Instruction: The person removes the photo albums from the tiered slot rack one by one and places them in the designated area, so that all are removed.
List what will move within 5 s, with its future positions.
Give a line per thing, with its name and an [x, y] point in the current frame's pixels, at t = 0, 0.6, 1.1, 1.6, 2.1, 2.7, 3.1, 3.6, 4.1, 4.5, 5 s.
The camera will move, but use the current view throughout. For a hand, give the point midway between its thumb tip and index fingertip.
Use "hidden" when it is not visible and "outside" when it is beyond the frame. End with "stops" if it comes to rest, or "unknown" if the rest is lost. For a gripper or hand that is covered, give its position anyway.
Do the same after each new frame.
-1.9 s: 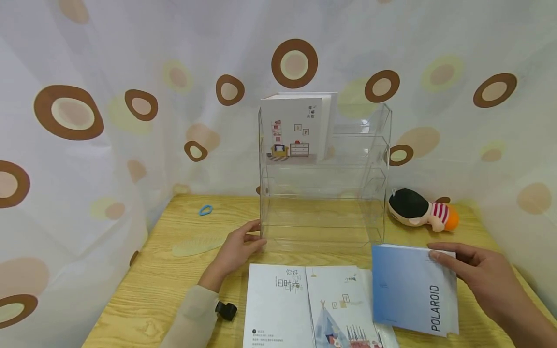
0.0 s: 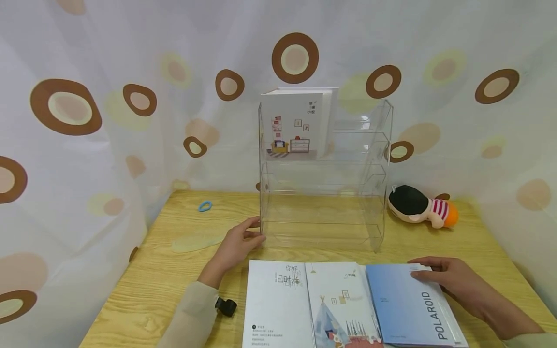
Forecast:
right hand: [411, 263] [411, 266] [411, 267] [412, 268] [412, 253] [395, 220] [378, 187] [361, 146] [345, 120] [341, 101] [325, 94]

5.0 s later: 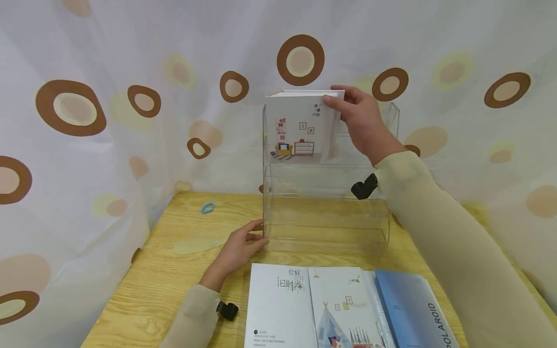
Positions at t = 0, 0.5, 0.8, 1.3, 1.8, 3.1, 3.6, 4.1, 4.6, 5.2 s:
white photo album with living room illustration: [302, 128] [302, 128] [302, 127] [304, 121] [306, 117] [345, 134] [368, 162] [402, 200] [447, 241] [502, 297]
right hand: [330, 96] [325, 97] [325, 95] [328, 86] [330, 81] [376, 97] [403, 124] [437, 165] [484, 206] [533, 253]

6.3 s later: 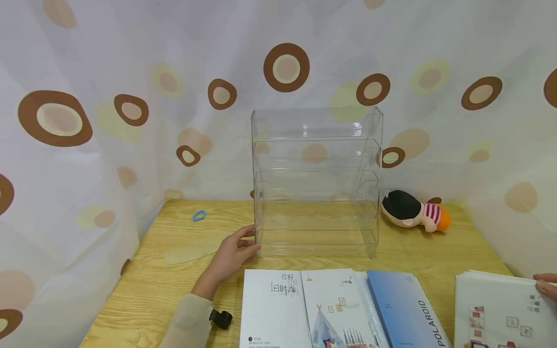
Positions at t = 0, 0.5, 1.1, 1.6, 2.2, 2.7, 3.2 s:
white photo album with living room illustration: hidden hidden [478, 306] [467, 306] [460, 306] stops

